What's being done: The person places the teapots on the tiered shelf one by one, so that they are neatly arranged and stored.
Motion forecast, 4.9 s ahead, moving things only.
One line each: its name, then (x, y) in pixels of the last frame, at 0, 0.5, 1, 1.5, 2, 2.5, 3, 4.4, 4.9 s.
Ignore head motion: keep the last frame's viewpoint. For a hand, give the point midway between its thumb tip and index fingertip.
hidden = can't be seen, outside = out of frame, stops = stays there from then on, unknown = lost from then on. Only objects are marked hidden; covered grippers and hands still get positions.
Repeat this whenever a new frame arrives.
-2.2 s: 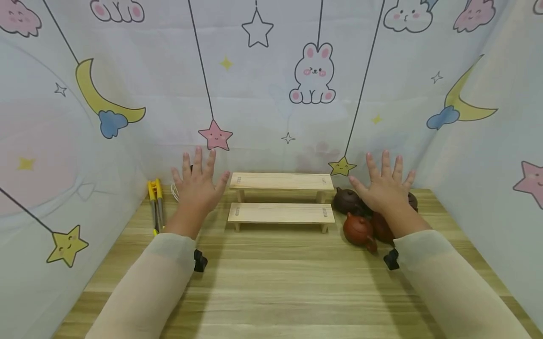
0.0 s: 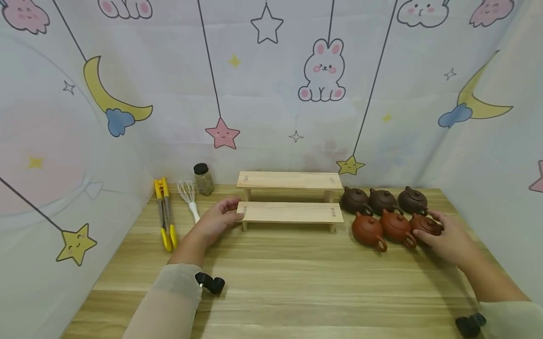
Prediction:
red clay teapot: (425, 227) (425, 226) (431, 214) (376, 187) (313, 172) (281, 166) (262, 169) stops
right hand: (412, 218) (414, 221) (419, 208) (364, 183) (304, 170) (272, 165) (253, 166) (328, 190) (369, 200)

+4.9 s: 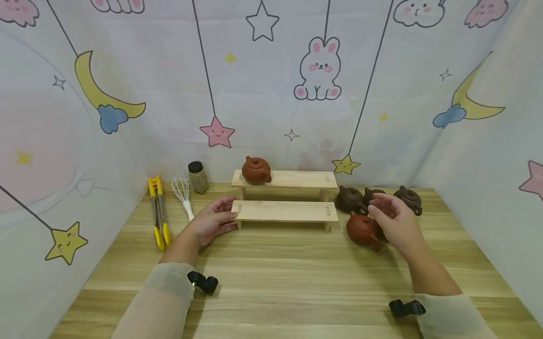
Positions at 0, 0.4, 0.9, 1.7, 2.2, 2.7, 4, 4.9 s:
red clay teapot: (390, 225) (390, 225) (389, 225) (390, 221) (378, 209) (348, 200) (286, 169) (286, 170)
right hand: (364, 199) (382, 201) (380, 212) (379, 215) (367, 203) (335, 195) (276, 163) (299, 171)

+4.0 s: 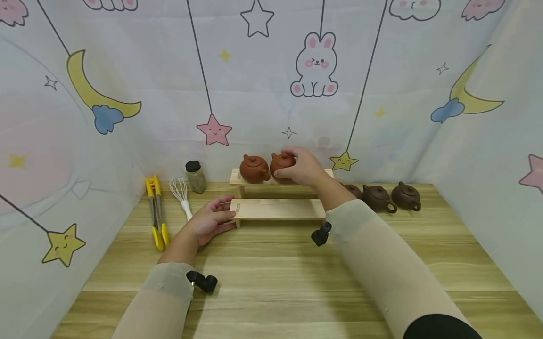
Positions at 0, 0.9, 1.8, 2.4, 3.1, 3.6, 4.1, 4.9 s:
red clay teapot: (360, 226) (360, 226) (360, 226) (361, 225) (361, 223) (356, 214) (334, 186) (314, 168)
right hand: (274, 161) (297, 168) (343, 196) (350, 213) (348, 220) (345, 209) (324, 181) (302, 163)

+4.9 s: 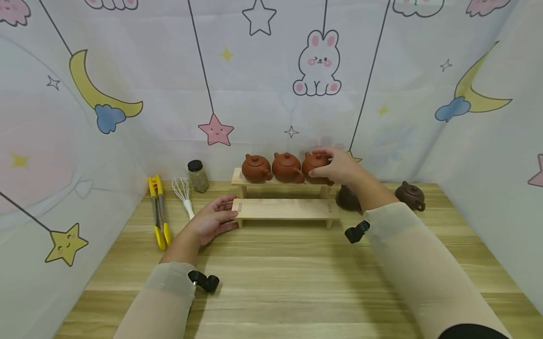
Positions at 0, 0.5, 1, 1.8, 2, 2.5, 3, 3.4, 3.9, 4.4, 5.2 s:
dark brown clay teapot: (410, 196) (410, 196) (410, 196) (410, 196) (410, 196) (410, 196) (409, 194) (411, 194) (415, 185) (370, 198) (282, 209)
right hand: (305, 163) (306, 162) (330, 163) (391, 186) (399, 183) (406, 181) (401, 188) (402, 188) (406, 180) (356, 195) (274, 206)

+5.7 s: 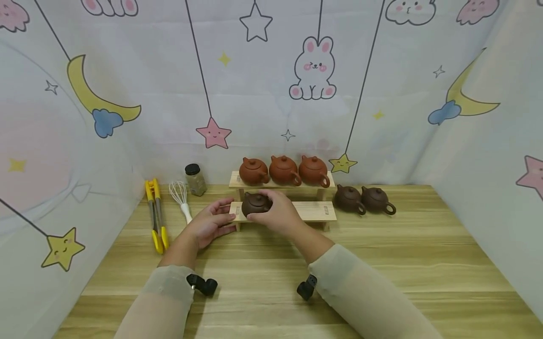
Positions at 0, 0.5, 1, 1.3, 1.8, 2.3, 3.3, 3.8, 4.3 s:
dark brown clay teapot: (375, 199) (375, 199) (375, 199) (375, 199) (375, 199) (375, 199) (377, 200) (385, 200) (355, 212)
right hand: (248, 202) (242, 201) (259, 201) (289, 207) (342, 199) (370, 187) (368, 193) (375, 195) (346, 207)

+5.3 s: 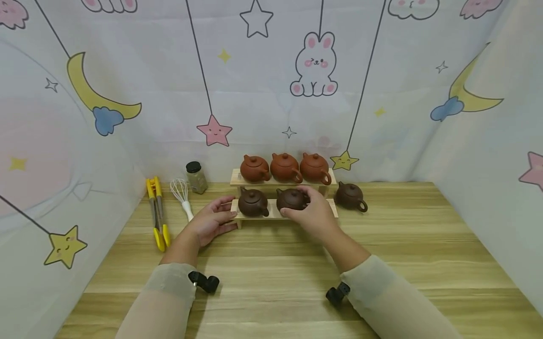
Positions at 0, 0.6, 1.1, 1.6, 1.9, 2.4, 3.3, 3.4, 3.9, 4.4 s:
dark brown clay teapot: (349, 196) (349, 196) (349, 196) (349, 196) (349, 196) (350, 196) (352, 195) (353, 195) (346, 203) (326, 203)
right hand: (283, 197) (277, 195) (288, 195) (330, 197) (344, 193) (343, 191) (345, 192) (345, 192) (337, 199) (319, 200)

